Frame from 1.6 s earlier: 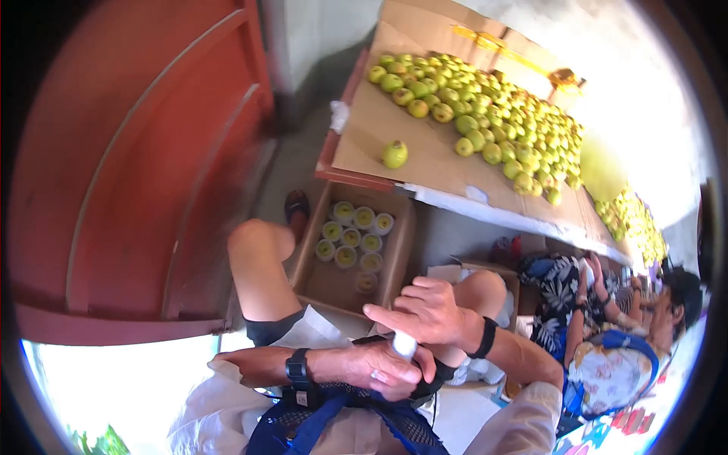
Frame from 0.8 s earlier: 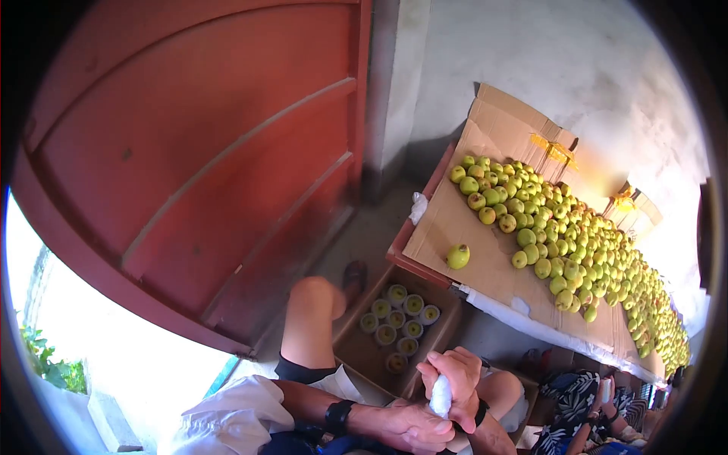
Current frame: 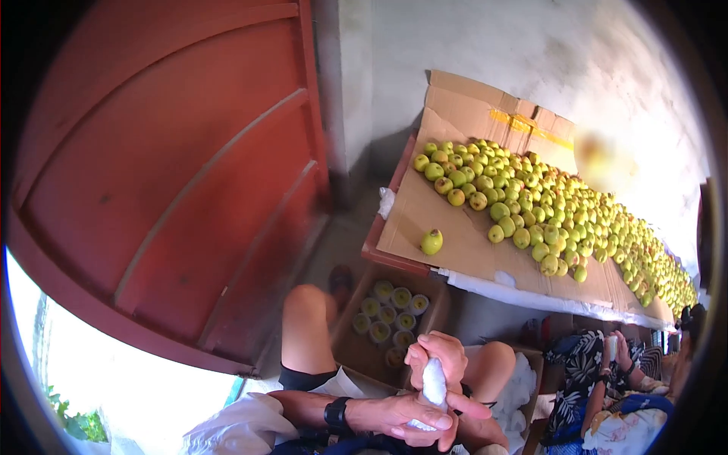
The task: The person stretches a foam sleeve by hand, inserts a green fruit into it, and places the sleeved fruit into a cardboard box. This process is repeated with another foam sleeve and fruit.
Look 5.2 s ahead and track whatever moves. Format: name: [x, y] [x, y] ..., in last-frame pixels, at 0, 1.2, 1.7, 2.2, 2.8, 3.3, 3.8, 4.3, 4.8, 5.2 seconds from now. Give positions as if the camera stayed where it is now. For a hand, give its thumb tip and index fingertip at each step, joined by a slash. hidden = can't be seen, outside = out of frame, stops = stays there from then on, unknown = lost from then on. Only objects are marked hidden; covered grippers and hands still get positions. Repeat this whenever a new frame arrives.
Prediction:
white foam net sleeve: [433, 387] [458, 406] [458, 408] [428, 385] [389, 390] [446, 293] [404, 226] [419, 237] [432, 229] [427, 261]
white foam net sleeve: [433, 387] [458, 406] [458, 408] [428, 385] [389, 390] [443, 291] [402, 225] [415, 236] [420, 227] [401, 255]
left hand: [447, 420]/[482, 417] [448, 443]/[488, 438] [448, 451]/outside [425, 412]/[438, 418] [376, 375]/[393, 365] [442, 309]/[443, 294] [416, 234]/[420, 234] [425, 255]/[419, 234] [433, 244]/[427, 226] [417, 268]/[415, 259]
right hand: [411, 345]/[423, 339] [426, 362]/[443, 351] [426, 360]/[447, 357] [424, 368]/[428, 358] [388, 400]/[399, 388] [430, 323]/[428, 324] [418, 267]/[408, 268] [426, 244]/[437, 240] [434, 242]/[432, 238] [427, 261]/[426, 254]

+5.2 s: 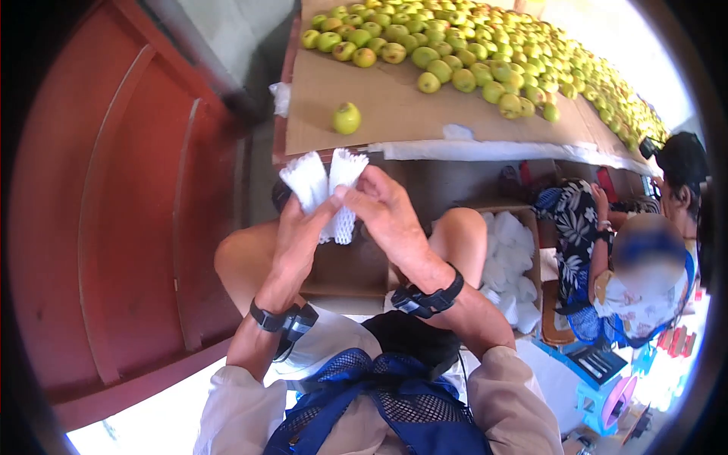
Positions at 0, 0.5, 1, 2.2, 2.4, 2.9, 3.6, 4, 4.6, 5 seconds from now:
white foam net sleeve: [345, 188] [399, 246] [518, 278] [517, 289] [547, 294] [582, 215] [400, 107] [388, 97] [311, 73] [328, 83]
white foam net sleeve: [309, 188] [310, 278] [258, 346] [185, 387] [184, 392] [190, 225] [318, 89] [306, 79] stops
left hand: [336, 197]/[332, 179] [323, 265]/[325, 251] [265, 332]/[264, 318] [195, 375]/[192, 359] [193, 378]/[188, 355] [199, 188]/[214, 183] [322, 99]/[305, 68] [323, 78]/[309, 59] [303, 67]/[304, 66] [327, 102]/[329, 89]
right hand: [343, 191]/[339, 176] [405, 240]/[400, 219] [524, 268]/[517, 255] [516, 292]/[518, 261] [554, 292]/[549, 255] [599, 202]/[569, 176] [398, 93]/[392, 94] [392, 89]/[386, 85] [319, 83]/[320, 74] [336, 72]/[335, 72]

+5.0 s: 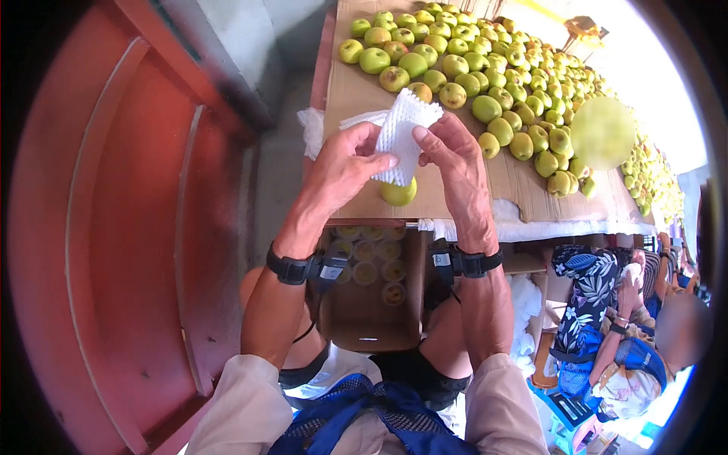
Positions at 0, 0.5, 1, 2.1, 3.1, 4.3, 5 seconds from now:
white foam net sleeve: [403, 136] [420, 139] [423, 130] [435, 126] [408, 121] [451, 141] [440, 126]
left hand: [396, 160]/[398, 141] [402, 157]/[404, 140] [403, 148]/[402, 137] [419, 158]/[419, 145] [408, 127]/[406, 116] [420, 172]/[441, 127] [421, 149]/[424, 114]
right hand: [420, 129]/[415, 124] [437, 126]/[435, 129] [442, 144]/[437, 134] [444, 158]/[442, 154] [451, 143]/[446, 145] [460, 154]/[455, 130] [440, 153]/[442, 129]

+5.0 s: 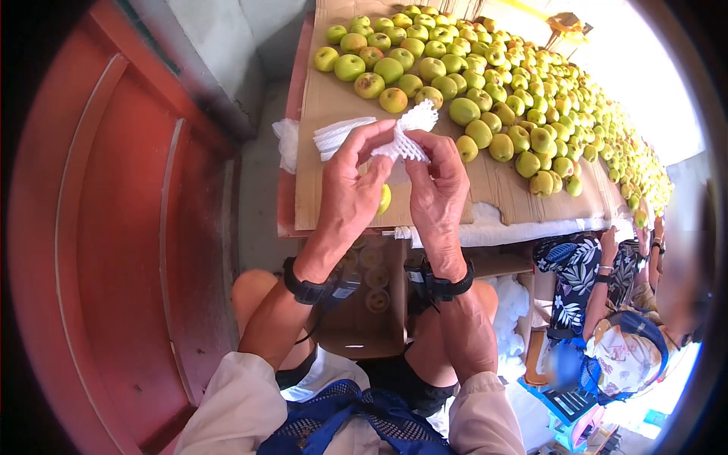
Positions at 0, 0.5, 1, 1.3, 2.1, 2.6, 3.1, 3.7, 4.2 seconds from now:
white foam net sleeve: [407, 134] [397, 141] [390, 146] [386, 146] [403, 141] [404, 143] [401, 146] [397, 146] [391, 152]
left hand: [389, 158]/[391, 123] [384, 143]/[391, 128] [367, 128]/[384, 129] [356, 123]/[377, 119] [384, 144]/[391, 138] [371, 136]/[386, 129] [364, 137]/[379, 132] [367, 138]/[378, 129] [370, 143]/[380, 138]
right hand: [409, 160]/[410, 137] [405, 150]/[402, 142] [414, 141]/[403, 145] [421, 138]/[408, 141] [442, 131]/[425, 128] [445, 133]/[419, 121] [439, 132]/[415, 125] [423, 138]/[408, 134] [420, 141]/[399, 133]

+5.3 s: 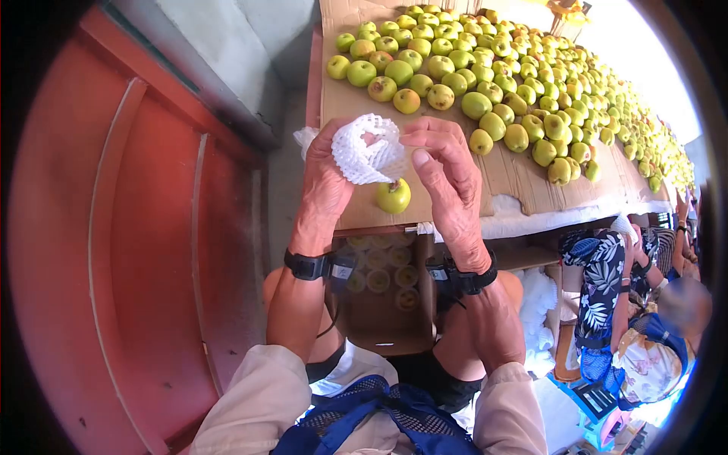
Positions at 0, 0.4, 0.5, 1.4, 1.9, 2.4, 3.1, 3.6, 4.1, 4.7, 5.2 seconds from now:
white foam net sleeve: [369, 150] [378, 156] [377, 155] [399, 161] [401, 172] [399, 179] [392, 193] stops
left hand: [361, 139]/[362, 120] [375, 148]/[379, 126] [375, 146]/[378, 125] [368, 155]/[388, 122] [354, 152]/[386, 141] [363, 157]/[389, 147] [374, 170]/[382, 178] [379, 168]/[383, 177] [375, 168]/[375, 175] [372, 176]/[370, 174] [373, 178]/[370, 175]
right hand: [418, 157]/[406, 144] [410, 172]/[399, 149] [408, 172]/[399, 151] [430, 144]/[416, 139] [426, 146]/[411, 143] [422, 151]/[406, 154] [409, 168]/[406, 179] [407, 166]/[407, 172] [410, 169]/[415, 173] [412, 174]/[417, 175] [414, 174]/[415, 174]

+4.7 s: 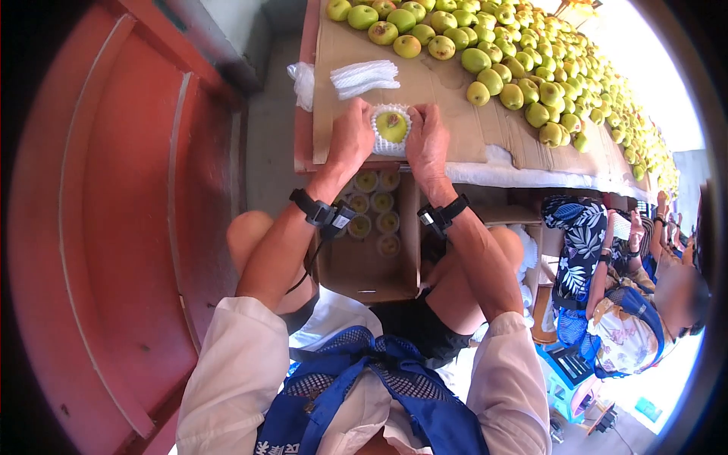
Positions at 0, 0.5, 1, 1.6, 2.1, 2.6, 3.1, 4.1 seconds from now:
white foam net sleeve: [391, 133] [389, 132] [390, 133] [396, 132] [391, 130] [383, 135] [374, 137] [364, 273]
green fruit: [391, 126] [398, 130] [397, 138] [406, 155] [403, 154] [382, 168] [351, 169] [347, 283]
left hand: [370, 110]/[367, 109] [371, 111]/[368, 109] [366, 114]/[364, 104] [401, 154]/[386, 102] [399, 152]/[377, 94] [341, 135]/[291, 83] [304, 134]/[254, 89] [258, 116]/[238, 91]
right hand: [413, 110]/[416, 113] [414, 111]/[414, 112] [419, 122]/[418, 110] [423, 132]/[421, 113] [420, 138]/[422, 112] [388, 141]/[405, 97] [379, 153]/[374, 108] [367, 266]/[362, 262]

